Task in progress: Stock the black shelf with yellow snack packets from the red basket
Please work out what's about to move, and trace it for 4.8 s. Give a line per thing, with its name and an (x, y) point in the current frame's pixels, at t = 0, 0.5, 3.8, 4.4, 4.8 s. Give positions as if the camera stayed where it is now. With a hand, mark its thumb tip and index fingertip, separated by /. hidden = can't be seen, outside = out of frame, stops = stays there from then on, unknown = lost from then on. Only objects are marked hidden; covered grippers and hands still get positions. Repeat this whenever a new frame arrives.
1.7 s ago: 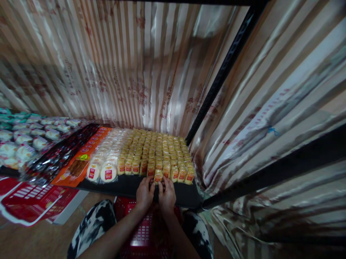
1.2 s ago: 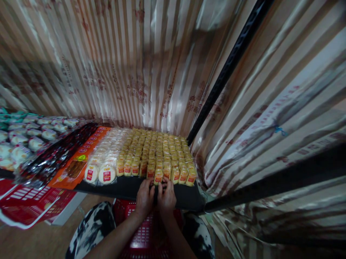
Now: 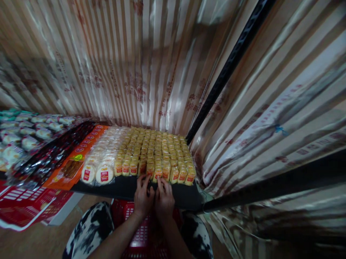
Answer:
yellow snack packet: hidden hidden (143, 218) (148, 225) (156, 217)
left hand: (150, 187)/(150, 175) (150, 189)/(151, 176) (144, 224)/(142, 210) (144, 231)/(146, 224) (155, 230)/(155, 216)

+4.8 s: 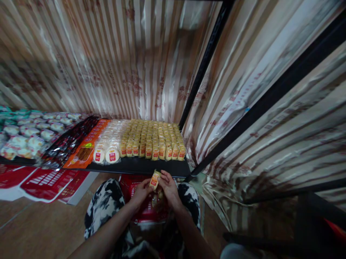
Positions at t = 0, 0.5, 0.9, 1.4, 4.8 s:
yellow snack packet: (155, 180) (162, 167) (162, 162) (141, 155) (142, 151)
left hand: (155, 187)/(155, 181) (160, 172)/(160, 166) (161, 167)/(160, 161) (139, 159)/(138, 155) unknown
right hand: (158, 178)/(160, 172) (163, 171)/(164, 164) (164, 166)/(165, 159) (149, 161)/(146, 155) unknown

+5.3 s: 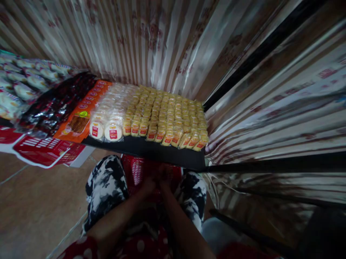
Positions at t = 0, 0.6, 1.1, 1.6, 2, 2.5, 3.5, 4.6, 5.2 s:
yellow snack packet: hidden (153, 177) (165, 181) (155, 161) (141, 138) (143, 134) stops
left hand: (155, 182)/(160, 181) (146, 172)/(148, 168) (161, 185)/(159, 177) (154, 168)/(151, 163) (139, 143)/(138, 140) (140, 139)/(139, 136) (142, 137)/(142, 139) unknown

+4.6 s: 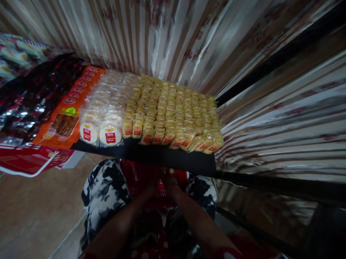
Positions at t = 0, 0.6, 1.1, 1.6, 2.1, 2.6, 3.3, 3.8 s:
yellow snack packet: hidden hidden hidden (160, 191) (145, 171) (133, 137) (133, 136) (137, 132)

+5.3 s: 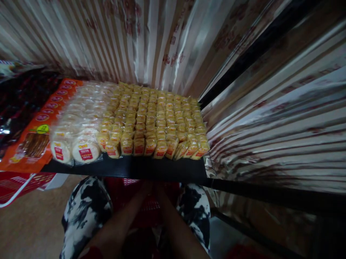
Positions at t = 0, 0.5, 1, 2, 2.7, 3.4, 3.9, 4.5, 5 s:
yellow snack packet: hidden hidden hidden (130, 191) (103, 167) (106, 147) (107, 145) (110, 142) (109, 142)

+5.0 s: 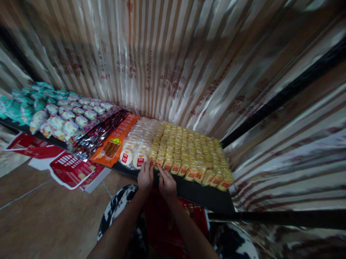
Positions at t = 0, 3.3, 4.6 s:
yellow snack packet: hidden (171, 214) (174, 196)
left hand: (152, 166)/(151, 160) (170, 214)/(171, 213) (171, 199)/(171, 195)
right hand: (162, 176)/(158, 165) (175, 216)/(170, 214) (177, 204)/(173, 196)

